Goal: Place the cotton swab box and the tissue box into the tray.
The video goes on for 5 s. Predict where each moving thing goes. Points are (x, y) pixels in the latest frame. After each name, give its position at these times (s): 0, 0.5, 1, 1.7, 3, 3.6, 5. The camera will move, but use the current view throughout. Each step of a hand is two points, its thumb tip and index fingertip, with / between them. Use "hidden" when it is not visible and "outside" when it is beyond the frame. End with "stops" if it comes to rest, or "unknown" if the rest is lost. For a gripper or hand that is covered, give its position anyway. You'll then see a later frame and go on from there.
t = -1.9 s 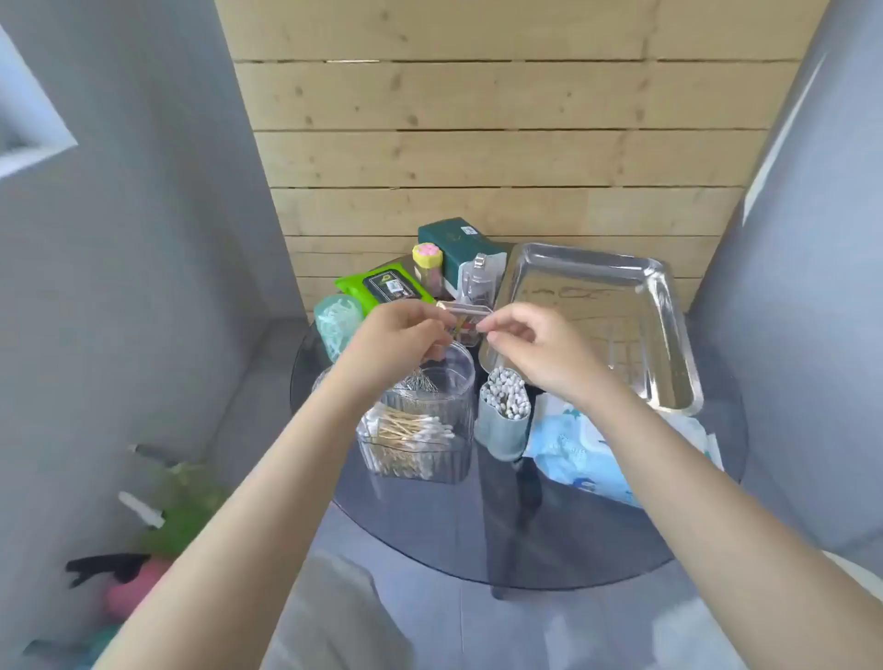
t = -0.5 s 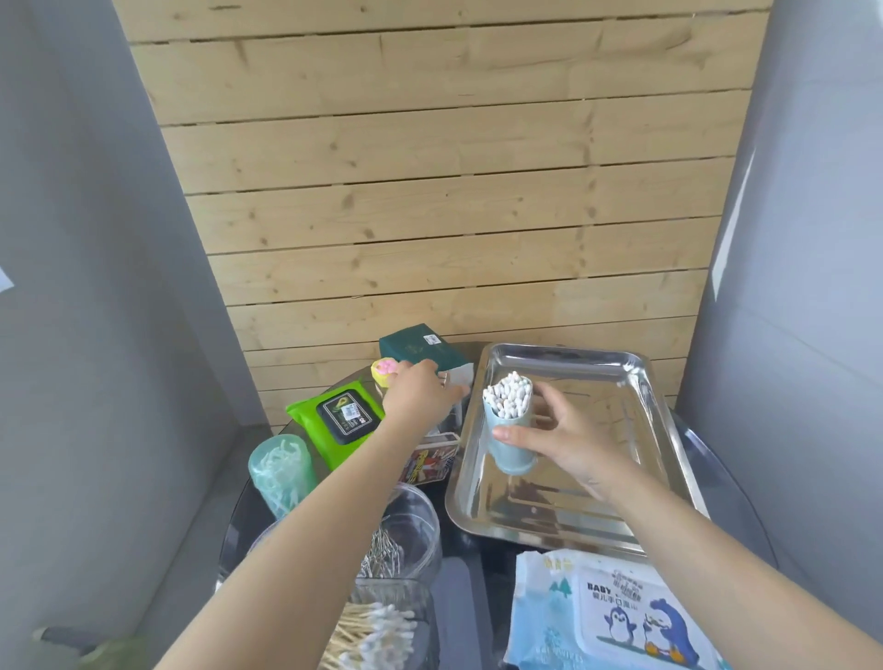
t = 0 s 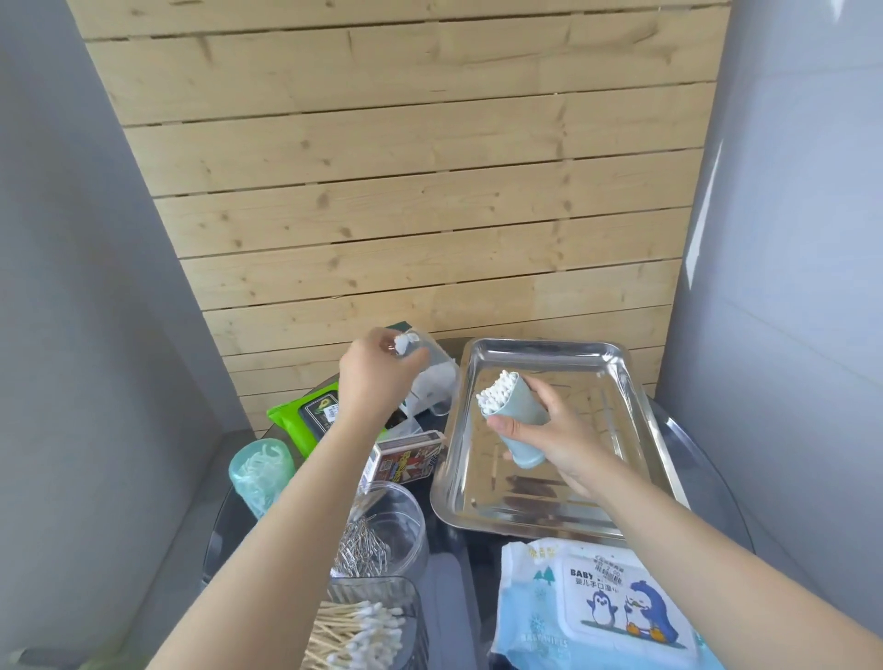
pale blue cotton swab holder: (516, 417) (519, 407) (512, 405) (498, 410) (599, 363) stops
clear swab holder cap: (425, 363) (443, 378) (452, 378) (464, 393) (599, 336) stops
blue baby wipes pack: (604, 611) (604, 611) (604, 611) (604, 611) (604, 611) (604, 611) (551, 452)
left hand: (423, 346)/(408, 338) (421, 358)/(420, 368) (437, 356)/(426, 351) (470, 378)/(462, 365) (598, 340)/(604, 342) (617, 441)/(617, 455) (543, 433)/(520, 422)
right hand: (488, 424)/(503, 376) (487, 423)/(507, 362) (480, 433)/(505, 361) (471, 442)/(505, 367) (612, 366)/(614, 347) (611, 429)/(603, 412) (593, 438)/(614, 401)

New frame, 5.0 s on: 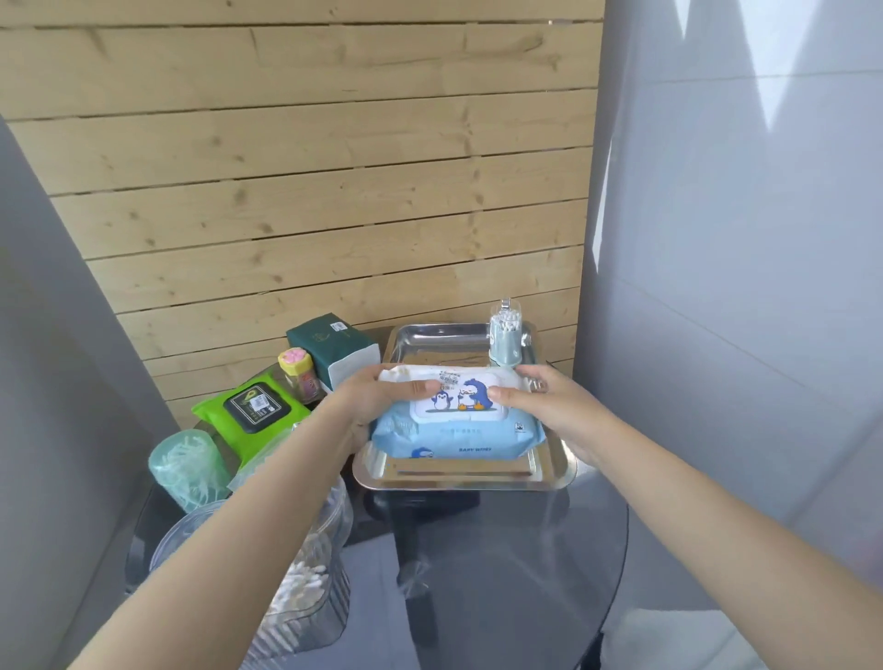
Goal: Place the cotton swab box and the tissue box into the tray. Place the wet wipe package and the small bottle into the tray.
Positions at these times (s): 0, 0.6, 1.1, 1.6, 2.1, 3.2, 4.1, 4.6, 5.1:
blue baby wipes pack: (457, 412) (432, 357) (422, 353) (421, 352) (418, 345) stops
dark green tissue pack: (333, 349) (333, 349) (333, 349) (333, 349) (331, 336) (411, 412) stops
bright green wet wipe pack: (254, 413) (254, 413) (254, 413) (254, 413) (254, 413) (254, 413) (254, 413) (245, 404) (272, 415)
left hand: (443, 393)/(429, 388) (429, 347)/(393, 372) (423, 357)/(407, 352) (394, 346)/(400, 344) (342, 346)/(322, 343) (397, 391)/(380, 375) (355, 409)/(366, 404) (266, 401)/(262, 416) (268, 400)/(243, 408)
right hand: (484, 392)/(509, 364) (455, 346)/(461, 344) (444, 351)/(442, 345) (443, 343)/(440, 345) (358, 331)/(363, 349) (413, 402)/(424, 378) (397, 418)/(414, 382) (293, 408)/(293, 396) (256, 407)/(298, 399)

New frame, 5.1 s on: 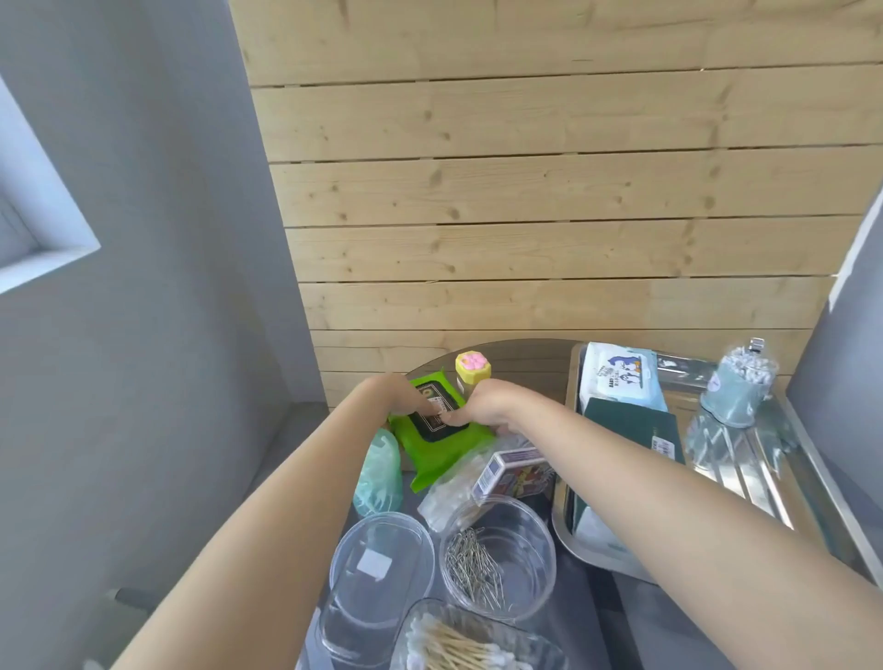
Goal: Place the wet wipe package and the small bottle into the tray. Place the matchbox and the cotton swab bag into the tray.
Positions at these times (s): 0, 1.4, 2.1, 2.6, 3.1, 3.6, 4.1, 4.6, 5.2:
bright green wet wipe pack: (435, 421) (625, 363) (634, 358) stops
small bottle with yellow and pink cap: (473, 373) (473, 373) (552, 360) (625, 348) (709, 417) (671, 380) (685, 375) (681, 368) (681, 368)
red printed matchbox: (513, 475) (513, 475) (513, 475) (513, 475) (513, 475) (526, 472) (538, 469) (550, 467) (532, 442)
left hand: (446, 411)/(411, 409) (631, 353)/(608, 356) (500, 373)/(487, 351) (662, 334)/(621, 299) (736, 403)/(736, 388) (685, 346)/(691, 366) (711, 354)/(711, 352) (563, 480)/(546, 438) (526, 436)/(519, 444)
right hand: (434, 417)/(469, 413) (633, 355)/(662, 364) (569, 360)/(562, 345) (671, 341)/(653, 320) (767, 399)/(727, 408) (740, 374)/(685, 369) (733, 373)/(690, 381) (664, 497)/(630, 482) (590, 464)/(594, 408)

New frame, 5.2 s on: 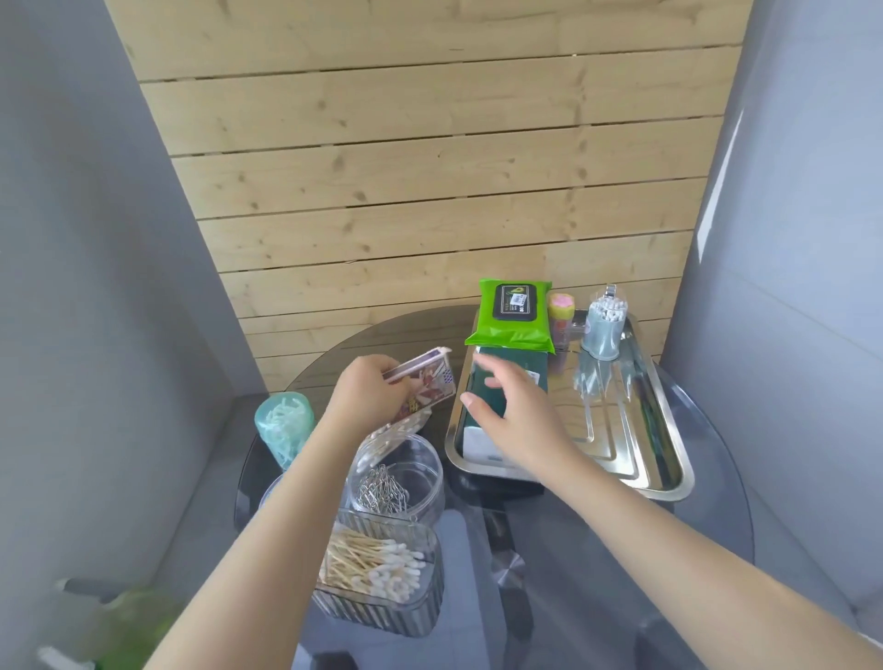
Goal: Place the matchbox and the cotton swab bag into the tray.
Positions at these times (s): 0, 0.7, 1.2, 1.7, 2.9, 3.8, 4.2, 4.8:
red printed matchbox: (421, 383) (464, 378) (567, 338) (668, 377) (597, 381) (639, 322) (618, 328) (619, 338)
clear bag of cotton swabs: (388, 438) (390, 417) (499, 343) (627, 374) (580, 381) (571, 375) stops
left hand: (416, 379)/(411, 386) (381, 404)/(383, 412) (482, 322)/(457, 343) (594, 349)/(581, 330) (572, 338)/(570, 353) (615, 311)/(619, 279) (606, 316)/(611, 275) (598, 318)/(591, 301)
right hand: (462, 392)/(468, 349) (479, 365)/(480, 365) (589, 319)/(583, 323) (680, 349)/(676, 367) (594, 360)/(599, 373) (638, 330)/(633, 346) (618, 333)/(627, 319) (614, 346)/(609, 332)

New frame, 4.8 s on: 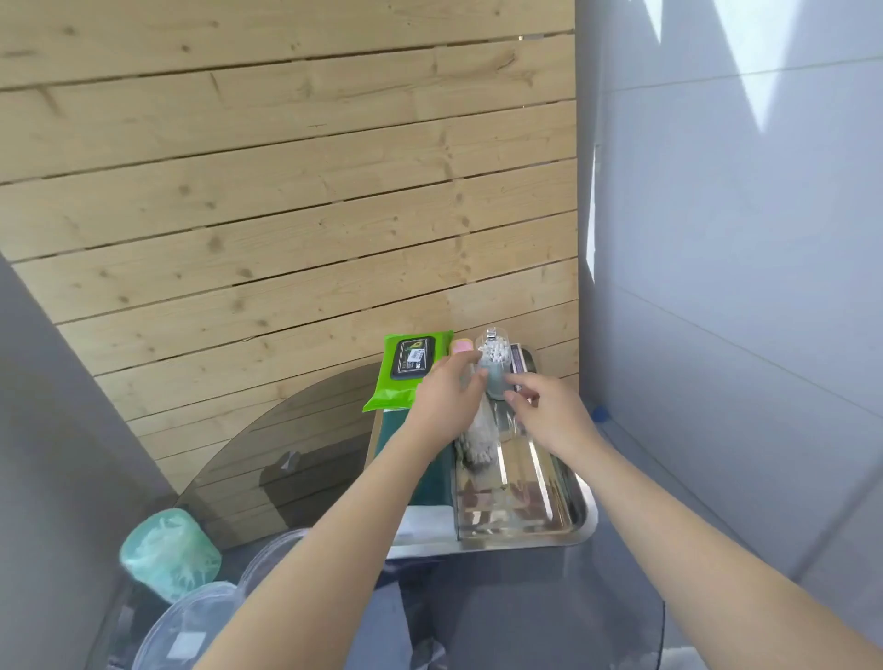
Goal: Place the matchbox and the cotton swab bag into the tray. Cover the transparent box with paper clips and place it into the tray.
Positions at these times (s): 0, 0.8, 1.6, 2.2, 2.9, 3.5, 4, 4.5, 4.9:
round clear tub of paper clips: hidden (294, 601) (268, 559) (328, 544) (348, 524) (305, 586) (351, 590) (341, 629) outside
round clear lid with sticker: (190, 633) (190, 633) (190, 633) (190, 633) (190, 633) (190, 633) (190, 633) (215, 627) (204, 662)
ribbed clear box of cotton swabs: outside outside outside outside (282, 558) (269, 560) stops
left hand: (484, 367)/(479, 349) (286, 583)/(299, 545) (251, 542)/(226, 486) (257, 640)/(276, 645) (247, 514)/(260, 537) (223, 664)/(188, 624) outside/(272, 636) (163, 654)/(136, 664) outside
right hand: (505, 392)/(501, 376) (340, 582)/(325, 578) (274, 533)/(275, 485) (344, 500)/(349, 460) (366, 485)/(374, 448) (322, 547)/(326, 505) (368, 549)/(368, 507) (357, 581)/(350, 546) (326, 624)/(323, 580)

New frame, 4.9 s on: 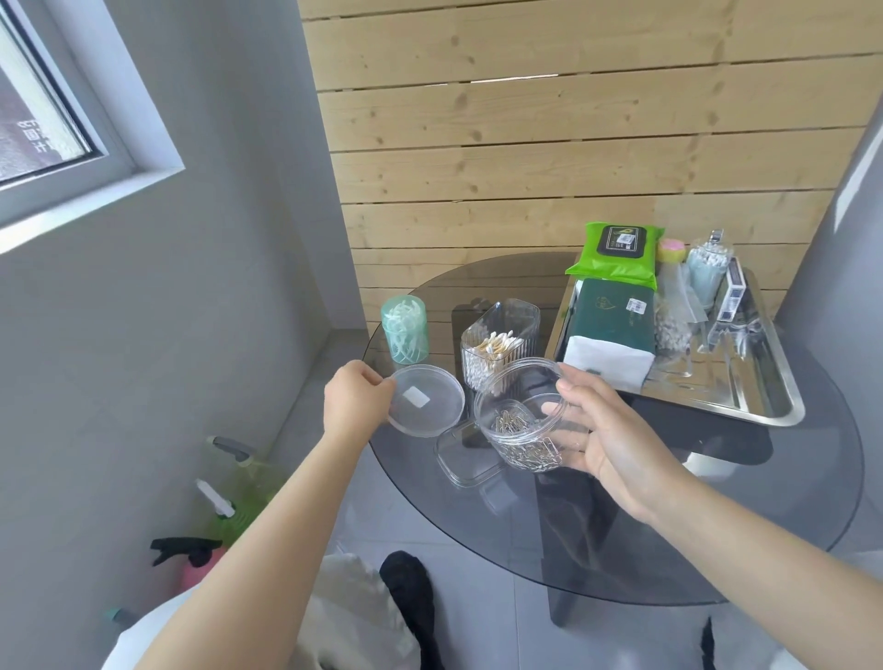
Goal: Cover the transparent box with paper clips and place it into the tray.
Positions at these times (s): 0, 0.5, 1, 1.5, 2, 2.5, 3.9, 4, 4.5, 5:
round clear tub of paper clips: (528, 414) (525, 396) (576, 401) (588, 390) (584, 381) (583, 368) (762, 317) (768, 317) (724, 305) (715, 310)
round clear lid with sticker: (424, 401) (492, 358) (627, 358) (647, 340) (655, 324) (644, 314) (863, 253) (854, 256) (788, 239) (774, 244)
left hand: (387, 381)/(385, 388) (503, 335)/(498, 324) (612, 396)/(585, 306) (608, 383)/(586, 290) (606, 377)/(597, 281) (606, 363)/(592, 272) (769, 313)/(735, 272) (738, 295)/(734, 301) (693, 278)/(699, 283) (692, 276)/(705, 303)
right hand: (552, 382)/(545, 361) (563, 375)/(545, 372) (615, 343)/(546, 358) (615, 339)/(560, 333) (623, 327)/(553, 350) (627, 327)/(571, 336) (789, 296)/(811, 315) (779, 298)/(809, 316) (710, 275)/(756, 256) (718, 283)/(750, 253)

